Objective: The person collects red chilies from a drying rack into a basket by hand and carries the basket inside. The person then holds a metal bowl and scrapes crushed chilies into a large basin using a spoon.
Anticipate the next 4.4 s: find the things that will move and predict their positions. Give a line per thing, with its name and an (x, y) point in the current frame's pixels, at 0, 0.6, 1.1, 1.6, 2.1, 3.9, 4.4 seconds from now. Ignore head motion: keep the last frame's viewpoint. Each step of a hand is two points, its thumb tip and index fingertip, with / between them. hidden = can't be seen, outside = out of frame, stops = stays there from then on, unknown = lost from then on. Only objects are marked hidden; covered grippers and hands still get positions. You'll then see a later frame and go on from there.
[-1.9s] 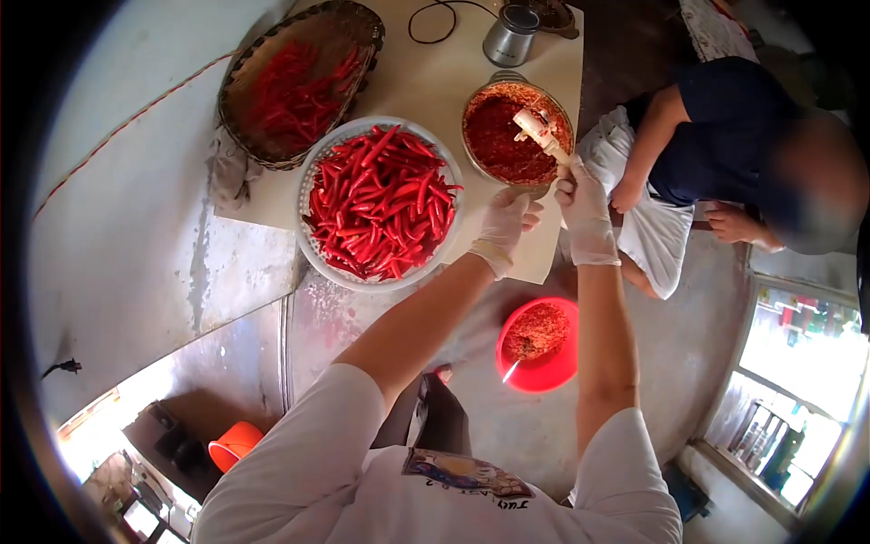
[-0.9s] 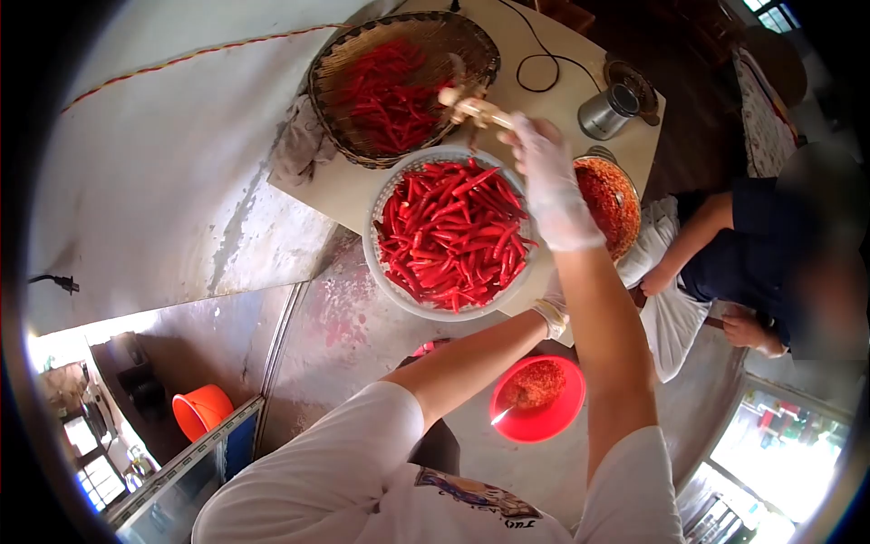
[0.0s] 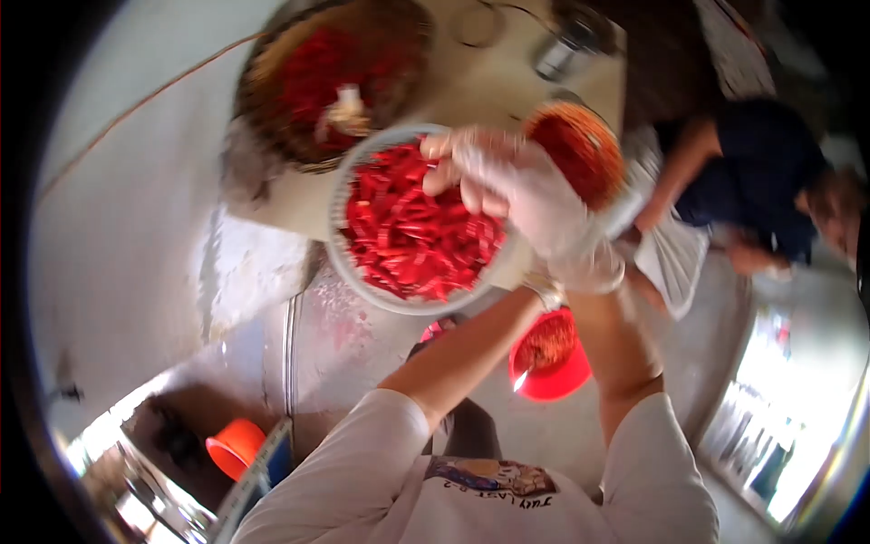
metal bowl with two handles: (575, 154) (576, 163) (625, 264) (604, 396) (588, 352) stops
long metal spoon: (523, 374) (523, 374) (523, 374) (523, 374) (523, 374) (523, 374) (549, 372)
left hand: (584, 234)/(585, 232) (567, 200)/(567, 207) (592, 289)/(589, 277) (588, 392)/(588, 392) (565, 357)/(562, 355) (578, 346)/(576, 345) (577, 341)/(576, 342)
right hand: (465, 147)/(434, 153) (571, 413)/(559, 408) (564, 448)/(560, 443) (622, 412)/(614, 405) (597, 371)/(592, 361) (553, 376)/(552, 375) (543, 391)/(542, 390)

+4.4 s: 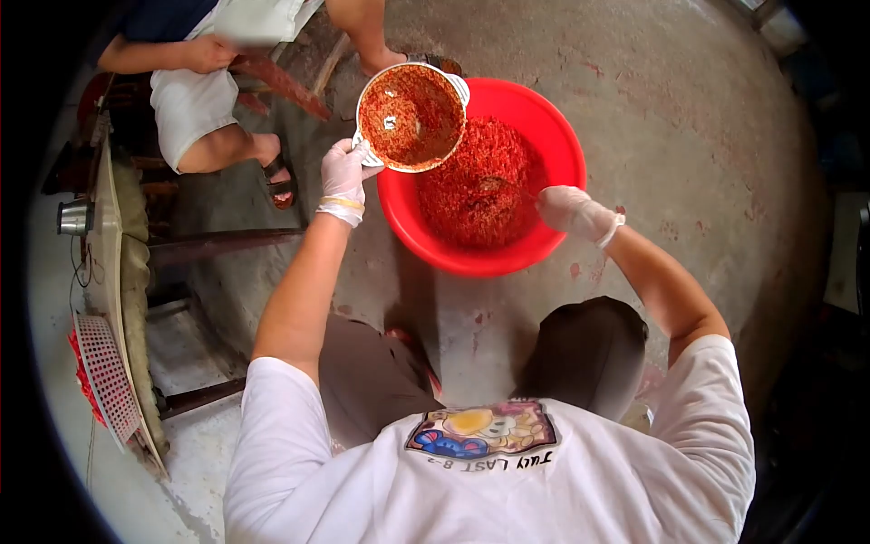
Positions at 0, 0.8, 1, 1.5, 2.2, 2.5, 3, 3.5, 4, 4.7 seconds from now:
metal bowl with two handles: (411, 117) (427, 145) (424, 145) (439, 134) (445, 125) (453, 130) (448, 124) (451, 126) (457, 124) (447, 120)
long metal spoon: (517, 192) (425, 122) (472, 121) (478, 123) (453, 126) (458, 165) (496, 164) (463, 152) (451, 134) (444, 104)
left hand: (365, 140)/(369, 142) (380, 156)/(384, 161) (380, 158)/(383, 162) (391, 151)/(396, 153) (391, 148)/(400, 143) (395, 152)/(404, 148) (396, 149)/(405, 146) (397, 148)/(406, 145) (396, 149)/(407, 143) (387, 152)/(395, 152)
right hand: (546, 216)/(546, 216) (495, 135)/(457, 111) (523, 143)/(496, 121) (507, 149)/(494, 135) (495, 158)/(480, 138) (519, 194)/(493, 164) (549, 197)/(519, 164) (517, 186)/(493, 158) (500, 169)/(480, 145) (473, 132)/(459, 117)

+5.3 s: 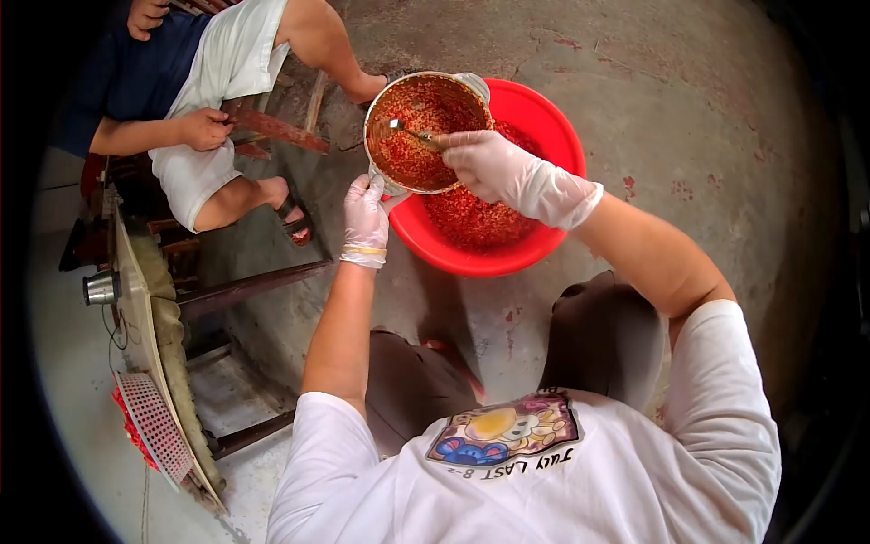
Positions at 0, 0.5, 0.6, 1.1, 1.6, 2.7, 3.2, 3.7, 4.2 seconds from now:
metal bowl with two handles: (427, 132) (442, 135) (439, 138) (446, 135) (447, 139) (440, 164) (437, 168) stops
long metal spoon: (417, 133) (427, 144) (437, 164) (429, 133) (425, 128) (419, 153) (408, 160) (434, 146) (448, 152)
left hand: (379, 176)/(384, 176) (388, 175)/(397, 169) (383, 175)/(392, 168) (395, 176)/(402, 166) (396, 172)/(405, 164) (388, 172)/(387, 158) (383, 168)/(389, 163) (381, 174)/(387, 172) (391, 173)/(396, 176)
right hand: (447, 159)/(429, 150) (460, 176)/(452, 174) (473, 183)/(456, 170) (446, 146)/(431, 135) (453, 161)/(438, 139) (487, 159)/(443, 146) (478, 159)/(432, 152) (481, 151)/(454, 139) (487, 163)/(468, 149)

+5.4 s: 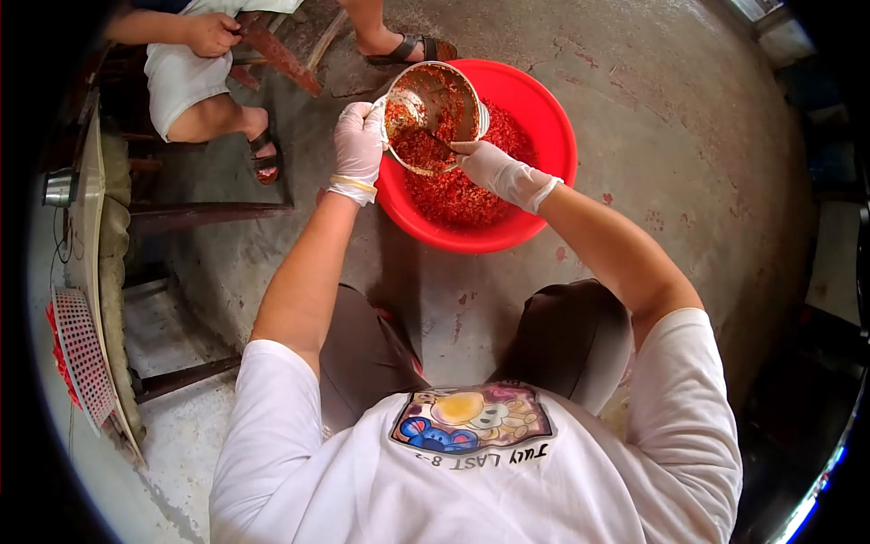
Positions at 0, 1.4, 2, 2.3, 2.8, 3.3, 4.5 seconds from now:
long metal spoon: (438, 140) (463, 143) (518, 196) (525, 199) (524, 198) (524, 198) (513, 137)
left hand: (381, 108)/(383, 120) (385, 105)/(380, 111) (381, 104)/(383, 113) (387, 104)/(391, 110) (376, 121)/(380, 120) (383, 144)/(390, 145) (392, 135)/(396, 138)
right hand: (455, 165)/(445, 157) (509, 173)/(485, 148) (546, 224)/(536, 204) (542, 195)/(551, 195) (507, 103)/(498, 108) (503, 94)/(496, 98) (541, 171)/(532, 147)

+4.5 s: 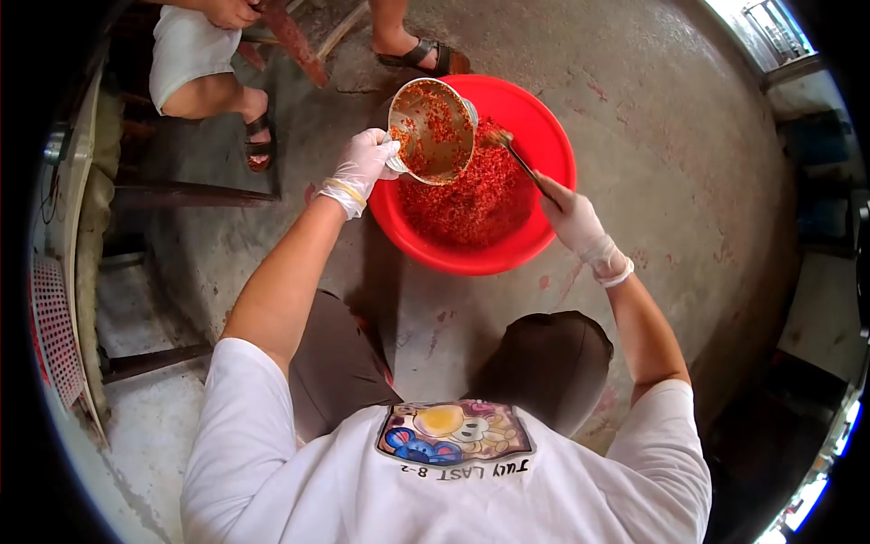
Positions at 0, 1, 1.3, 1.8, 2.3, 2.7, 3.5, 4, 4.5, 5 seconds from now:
metal bowl with two handles: (432, 131) (450, 137) (453, 137) (454, 141) (448, 146) (457, 148) (452, 154) (464, 140) (470, 129) (475, 128)
long metal spoon: (522, 163) (481, 125) (478, 139) (466, 142) (479, 137) (473, 127) (483, 131) (481, 131) (471, 128) (469, 155)
left hand: (397, 142)/(401, 145) (413, 146)/(416, 150) (418, 148)/(421, 151) (419, 149)/(419, 155) (409, 151)/(409, 157) (414, 152)/(414, 157) (405, 154)/(404, 158) (403, 147)/(410, 151) (402, 146)/(411, 147) (402, 147)/(412, 143)
right hand: (544, 201)/(538, 175) (507, 162)/(496, 140) (505, 169)/(493, 145) (504, 176)/(491, 153) (525, 163)/(499, 141) (515, 155)/(492, 131) (535, 153)/(513, 132) (496, 148)/(488, 129) (502, 174)/(481, 145) (504, 186)/(487, 165)

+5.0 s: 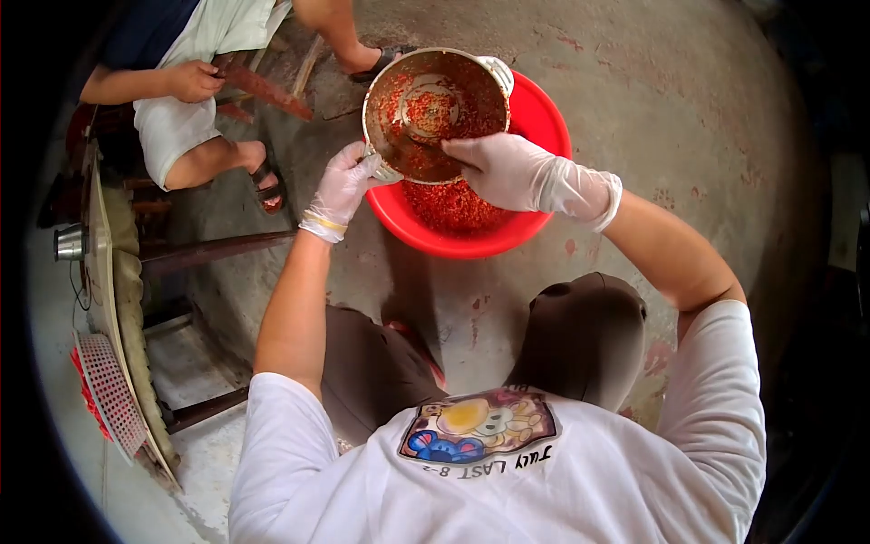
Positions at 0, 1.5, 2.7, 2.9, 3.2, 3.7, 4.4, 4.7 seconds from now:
long metal spoon: (427, 143) (401, 128) (420, 98) (427, 130) (420, 122) (454, 92) (413, 124) (431, 120)
left hand: (374, 155)/(383, 148) (382, 154)/(388, 145) (394, 161)/(397, 154) stops
right hand: (469, 161)/(450, 147) (440, 181)/(444, 178) (473, 137)/(448, 103) (479, 160)/(454, 128) (477, 155)/(447, 122) (507, 132)/(477, 94) (473, 155)/(435, 120) (490, 134)/(452, 115)

